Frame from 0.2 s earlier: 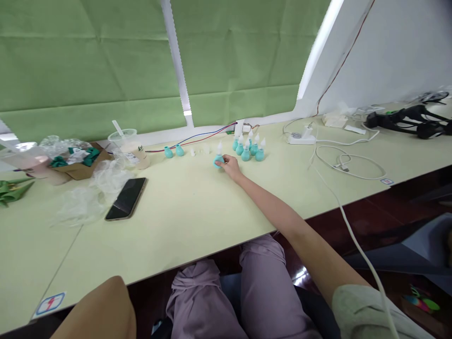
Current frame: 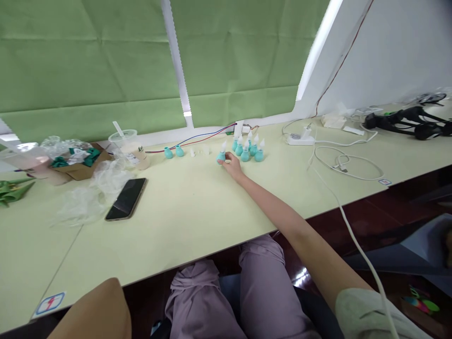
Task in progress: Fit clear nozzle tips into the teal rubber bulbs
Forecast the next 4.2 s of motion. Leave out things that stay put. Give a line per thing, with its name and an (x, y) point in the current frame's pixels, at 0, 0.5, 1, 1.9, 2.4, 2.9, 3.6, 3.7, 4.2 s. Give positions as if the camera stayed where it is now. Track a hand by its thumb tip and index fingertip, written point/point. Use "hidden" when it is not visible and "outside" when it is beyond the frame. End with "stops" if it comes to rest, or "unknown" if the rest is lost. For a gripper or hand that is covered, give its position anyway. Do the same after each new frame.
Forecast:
teal rubber bulb with nozzle: (222, 157) (247, 158) (251, 158) (250, 162) stops
white nozzle collar: hidden hidden hidden (195, 155) (195, 155) (195, 155) (193, 155) (193, 156) (176, 170)
right hand: (218, 159)/(221, 157) (247, 160)/(249, 154) (249, 162)/(252, 158) (224, 159)/(222, 154) (208, 153)/(204, 151) (212, 154)/(211, 150) (194, 155)/(192, 157) (195, 155)/(193, 157) (174, 169)/(176, 171)

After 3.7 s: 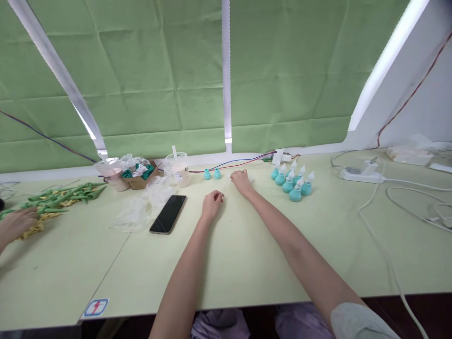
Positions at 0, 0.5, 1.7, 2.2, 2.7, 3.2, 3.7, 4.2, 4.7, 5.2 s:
white nozzle collar: (232, 178) (216, 191) (224, 195) (241, 203) (245, 204) (244, 204) (246, 205) (250, 206) (251, 206) (247, 199)
left hand: (222, 195)/(225, 198) (217, 189)/(217, 190) (226, 196)/(224, 192) (240, 206)/(243, 202) (245, 207)/(247, 203) (244, 206)/(247, 203) (244, 206)/(249, 204) (247, 205)/(250, 204) (248, 206)/(252, 204) (249, 201)/(248, 197)
right hand: (234, 178)/(232, 180) (216, 190)/(217, 192) (231, 173)/(230, 174) (248, 200)/(248, 200) (249, 201)/(249, 203) (249, 205)/(249, 204) (251, 206)/(251, 205) (254, 208)/(251, 205) (253, 208)/(254, 206) (254, 198)/(245, 198)

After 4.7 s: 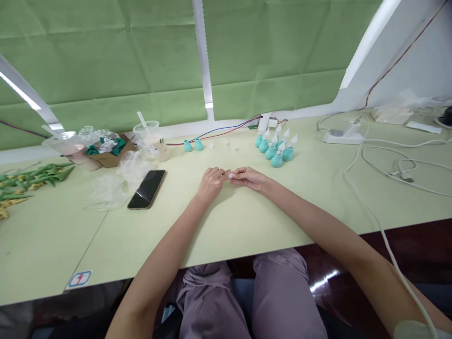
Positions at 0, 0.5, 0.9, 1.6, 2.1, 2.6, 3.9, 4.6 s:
white nozzle collar: (230, 175) (225, 168) (226, 170) (239, 166) (241, 169) hidden hidden hidden
clear nozzle tip: (237, 148) (237, 148) (237, 148) (237, 148) (232, 145) (202, 165) (207, 163) (216, 170)
left hand: (225, 176)/(229, 173) (226, 171)/(225, 166) (227, 171)/(228, 166) (197, 167)/(198, 164) (200, 169)/(203, 167) (207, 167)/(206, 162) (210, 165)/(211, 164) (219, 170)/(220, 170)
right hand: (230, 177)/(231, 175) (229, 167)/(222, 168) (230, 164)/(226, 166) (240, 166)/(237, 158) (233, 147)/(230, 144) (204, 161)/(205, 163) (212, 156)/(212, 156) (220, 167)/(218, 166)

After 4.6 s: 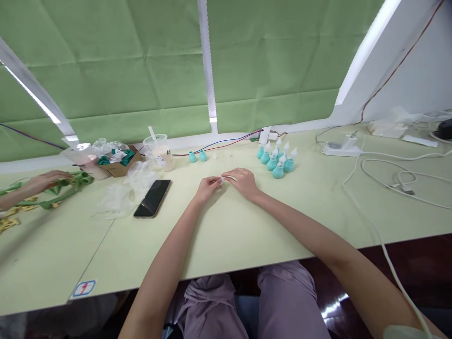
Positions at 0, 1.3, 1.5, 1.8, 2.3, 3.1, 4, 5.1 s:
left hand: (223, 180)/(224, 180) (221, 177)/(222, 175) (221, 179)/(222, 177) (224, 179)/(224, 177) (221, 177)/(223, 171) (223, 178)/(223, 173) (225, 181)/(226, 176) (218, 178)/(218, 174)

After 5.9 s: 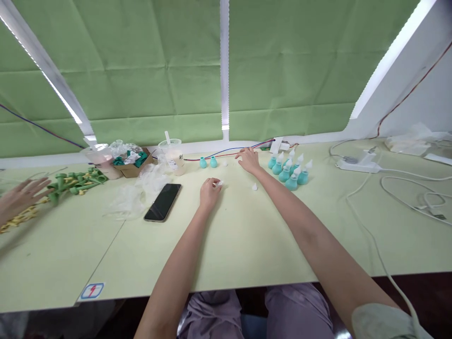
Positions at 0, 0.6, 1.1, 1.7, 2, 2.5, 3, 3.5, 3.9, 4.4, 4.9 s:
clear nozzle tip: (220, 184) (219, 184) (222, 186) (223, 183) (232, 186) (226, 187) (229, 187) (243, 187) (244, 188) (245, 189) (247, 194)
white nozzle collar: (225, 164) (225, 164) (225, 164) (227, 169) (241, 183) (245, 177) stops
left hand: (220, 187)/(220, 183) (219, 187)/(219, 181) (221, 189)/(220, 186) (223, 186)/(225, 180) (233, 188)/(235, 184) (227, 189)/(228, 186) (228, 190)/(230, 187) (242, 191)/(244, 186) (245, 191)/(247, 186) (246, 191)/(247, 189) (245, 196)/(248, 194)
right hand: (241, 161)/(236, 159) (234, 163)/(232, 163) (228, 162)/(225, 157) (228, 169)/(225, 168) (243, 182)/(241, 180) (248, 175)/(243, 176) (248, 181)/(248, 174) (254, 190)/(250, 183) (254, 188)/(251, 183) (252, 190)/(250, 186) (251, 197)/(250, 194)

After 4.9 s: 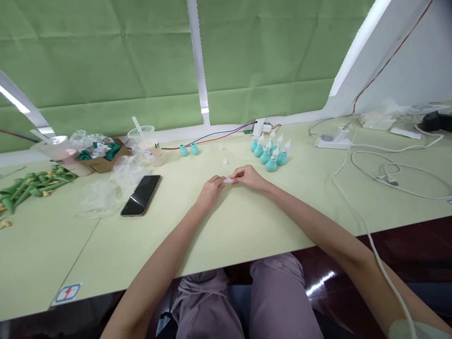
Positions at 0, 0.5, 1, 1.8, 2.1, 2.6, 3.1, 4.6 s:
teal rubber bulb: (195, 150) (195, 150) (193, 149) (214, 168) (220, 177) (221, 179) (222, 182) (223, 175)
white nozzle collar: (229, 181) (227, 179) (230, 170) (230, 165) (229, 172) (231, 176) (230, 180) (232, 171)
clear nozzle tip: (226, 181) (227, 177) (233, 171) (236, 167) (235, 169) (236, 175) (234, 177) (237, 169)
left hand: (224, 183)/(228, 180) (222, 182)/(229, 172) (197, 150)/(187, 140) (223, 166)/(220, 168) (228, 176)/(225, 175) (227, 181)/(226, 178) (228, 185)/(226, 180) (231, 178)/(226, 160)
right hand: (229, 183)/(229, 180) (227, 176)/(223, 179) (231, 167)/(227, 168) (234, 168)/(230, 165) (231, 172)/(229, 169) (230, 178)/(228, 177) (230, 180)/(227, 179) (231, 174)/(231, 170)

